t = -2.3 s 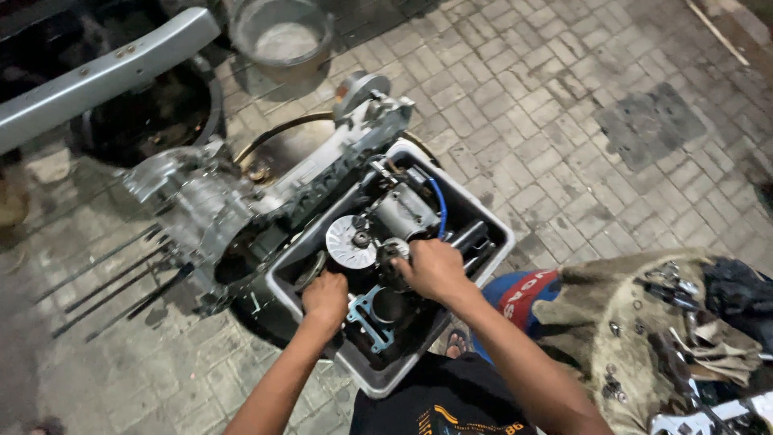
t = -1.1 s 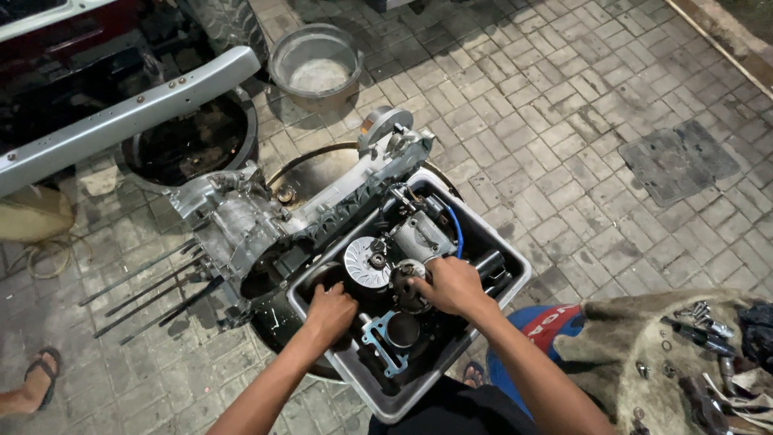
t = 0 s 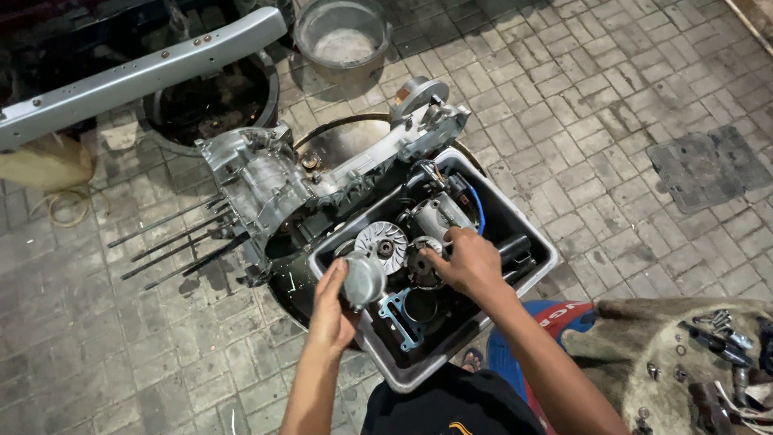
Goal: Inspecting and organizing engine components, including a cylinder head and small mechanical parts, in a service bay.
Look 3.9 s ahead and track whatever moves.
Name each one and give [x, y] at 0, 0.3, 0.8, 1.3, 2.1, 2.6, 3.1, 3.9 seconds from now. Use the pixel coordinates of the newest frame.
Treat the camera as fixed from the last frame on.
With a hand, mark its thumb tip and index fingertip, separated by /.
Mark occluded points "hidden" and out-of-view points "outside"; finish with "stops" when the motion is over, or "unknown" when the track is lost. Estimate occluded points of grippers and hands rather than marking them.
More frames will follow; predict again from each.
round silver metal cover: [361, 279] [398, 285] [482, 316] [555, 345] [322, 368] [250, 379] [296, 417] outside
small dark cover bolt: hidden hidden [542, 317] [609, 367] [419, 381] [327, 396] [321, 417] [346, 417]
left hand: [348, 259]/[356, 258] [382, 281]/[385, 266] [490, 342]/[487, 321] [558, 365]/[552, 346] [334, 383]/[322, 359] [258, 389]/[259, 370] outside/[314, 391] outside/[331, 419]
right hand: [425, 252]/[447, 244] [489, 265]/[474, 253] [548, 320]/[547, 313] [605, 375]/[612, 368] [419, 391]/[423, 381] [328, 405]/[333, 394] [320, 426]/[328, 419] [347, 428]/[351, 415]

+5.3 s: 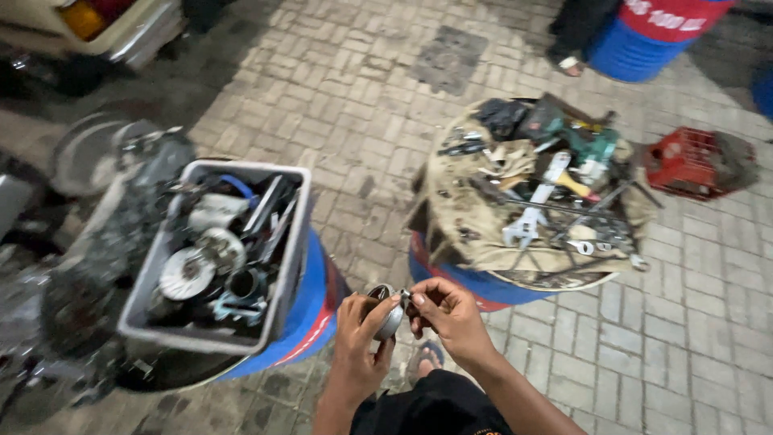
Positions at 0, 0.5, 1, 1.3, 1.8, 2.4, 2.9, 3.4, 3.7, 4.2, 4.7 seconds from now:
round silver metal cover: [388, 318] [489, 294] [508, 282] [477, 264] [457, 223] [437, 205] [449, 205] [453, 208] stops
small dark cover bolt: [407, 296] [510, 272] [535, 263] [500, 247] [478, 203] [453, 191] hidden hidden hidden hidden hidden
left hand: [384, 333]/[398, 296] [480, 313]/[503, 273] [495, 299]/[527, 264] [459, 287]/[491, 245] [452, 237]/[471, 203] [430, 221]/[440, 193] [448, 221]/[455, 194] [453, 220]/[460, 197] stops
right hand: [415, 295]/[411, 298] [517, 274]/[508, 288] [544, 260]/[537, 287] [499, 254]/[499, 259] [478, 202]/[477, 224] [457, 184]/[453, 204] [471, 191]/[463, 206] [477, 193]/[475, 199] [473, 193]/[472, 200] [474, 192]/[473, 193] [476, 194]/[475, 202]

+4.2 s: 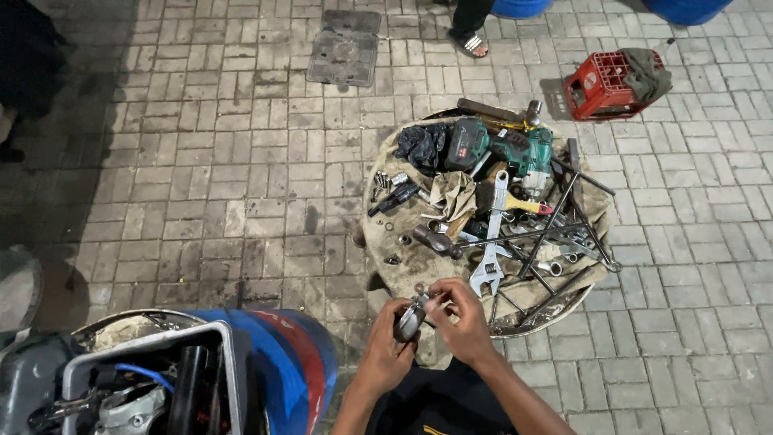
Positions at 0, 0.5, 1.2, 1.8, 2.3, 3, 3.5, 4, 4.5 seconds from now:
round silver metal cover: [411, 320] [416, 322] [429, 328] [430, 327] [430, 325] [384, 339] [351, 383] [327, 411] [324, 410]
left hand: [415, 336]/[412, 304] [418, 338]/[418, 306] [433, 342]/[435, 309] [432, 343]/[435, 310] [434, 342]/[436, 309] [391, 355]/[387, 319] [355, 403]/[343, 365] [340, 423]/[318, 390] [340, 421]/[322, 389]
right hand: [429, 302]/[428, 293] [432, 304]/[433, 307] [442, 310]/[450, 304] [448, 301]/[446, 315] [448, 303]/[449, 315] [398, 313]/[400, 315] [358, 347]/[363, 348] [333, 387]/[331, 369] [334, 395]/[329, 376]

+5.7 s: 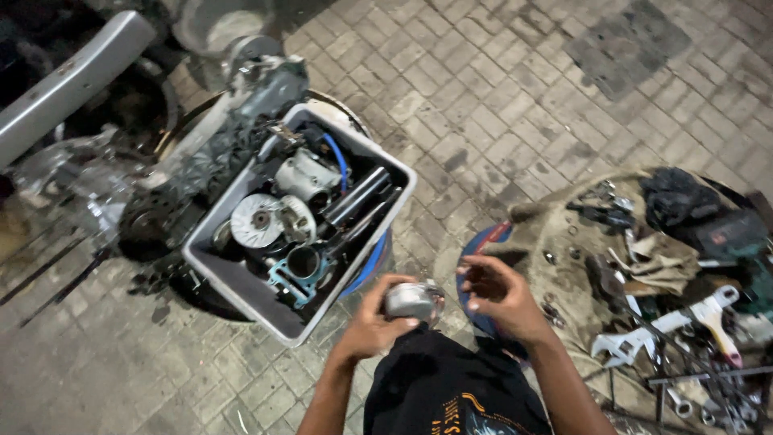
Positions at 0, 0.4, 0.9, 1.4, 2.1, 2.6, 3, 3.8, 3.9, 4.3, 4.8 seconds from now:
round silver metal cover: [411, 301] [224, 268] hidden hidden hidden hidden hidden hidden hidden hidden hidden
round metal variator pulley: [296, 219] [296, 219] [296, 219] [295, 209] [270, 242] [259, 247] stops
black starter motor with blue cable: [313, 137] [313, 137] [313, 137] [313, 137] [313, 137] [310, 130] [302, 128] [295, 167] [293, 168] [265, 153] [143, 145]
left hand: [417, 321]/[414, 284] [242, 264]/[214, 257] [251, 258]/[240, 256] [323, 214]/[304, 197] [265, 243]/[260, 227] [323, 150]/[315, 123] [327, 144]/[313, 115] [312, 171]/[314, 167] [314, 175]/[310, 171] [289, 160]/[281, 148] [179, 136]/[139, 120]
right hand: [467, 306]/[466, 262] [496, 281]/[491, 278] [509, 291]/[502, 289] [522, 294]/[514, 291] [526, 289]/[517, 288] [539, 306]/[531, 305] [541, 305]/[532, 305] [352, 249]/[340, 199] [350, 251]/[338, 200] [347, 254]/[340, 211] [342, 257]/[339, 214]

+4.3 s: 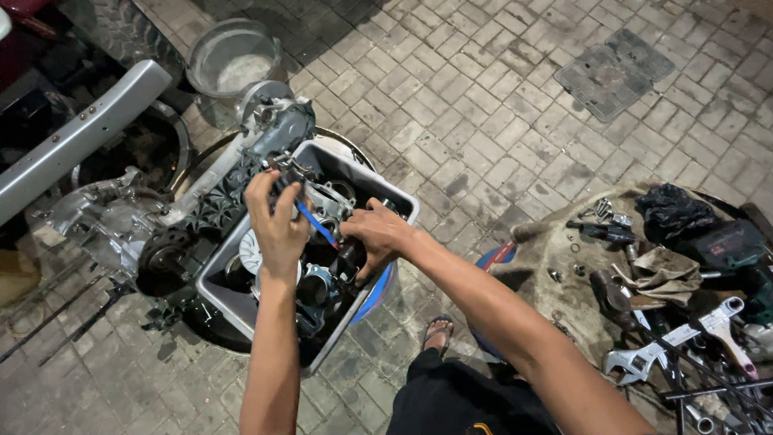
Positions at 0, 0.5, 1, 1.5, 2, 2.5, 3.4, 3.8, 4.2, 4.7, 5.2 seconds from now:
black starter motor with blue cable: [283, 188] [173, 187] [375, 225] [554, 299] [580, 314] [567, 283] [541, 234] [552, 246] [540, 256] [554, 262] [556, 245]
left hand: [304, 194]/[297, 183] [205, 177]/[171, 165] [397, 241]/[368, 214] [537, 319]/[595, 292] [585, 317]/[556, 291] [580, 282]/[571, 268] [555, 235]/[552, 224] [567, 246]/[562, 237] [555, 257]/[551, 245] [551, 257]/[568, 249] [545, 228]/[573, 232]
right hand: [359, 281]/[351, 240] [355, 284]/[350, 243] [412, 262]/[413, 246] [550, 306]/[552, 281] [613, 319]/[594, 318] [628, 262]/[624, 256] [630, 272]/[639, 271] [610, 320]/[631, 300] [613, 336]/[627, 309] [595, 294]/[616, 282] [557, 274]/[562, 278]

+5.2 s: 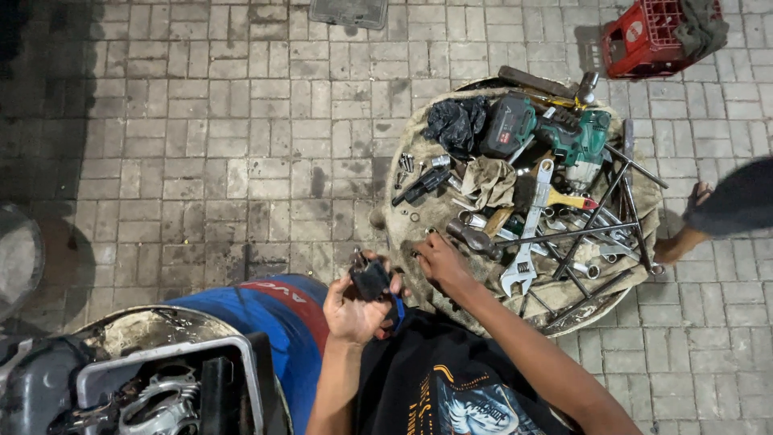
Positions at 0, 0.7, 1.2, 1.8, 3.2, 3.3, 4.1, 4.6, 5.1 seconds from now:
black starter motor with blue cable: [371, 279] [366, 304] [368, 320] [372, 312] [406, 321] [420, 331] outside outside outside
small dark motor bolt: hidden [388, 271] [378, 295] [373, 280] [438, 332] hidden hidden hidden hidden
left hand: [347, 278]/[374, 255] [338, 299]/[378, 306] [356, 312]/[387, 316] [351, 295]/[386, 297] [394, 328]/[390, 303] [411, 341]/[404, 314] outside outside outside
right hand: [413, 252]/[421, 250] [391, 273]/[382, 257] [383, 300]/[379, 291] [386, 268]/[376, 277] [442, 341]/[447, 321] [460, 356]/[462, 332] [441, 428]/[417, 410] outside outside

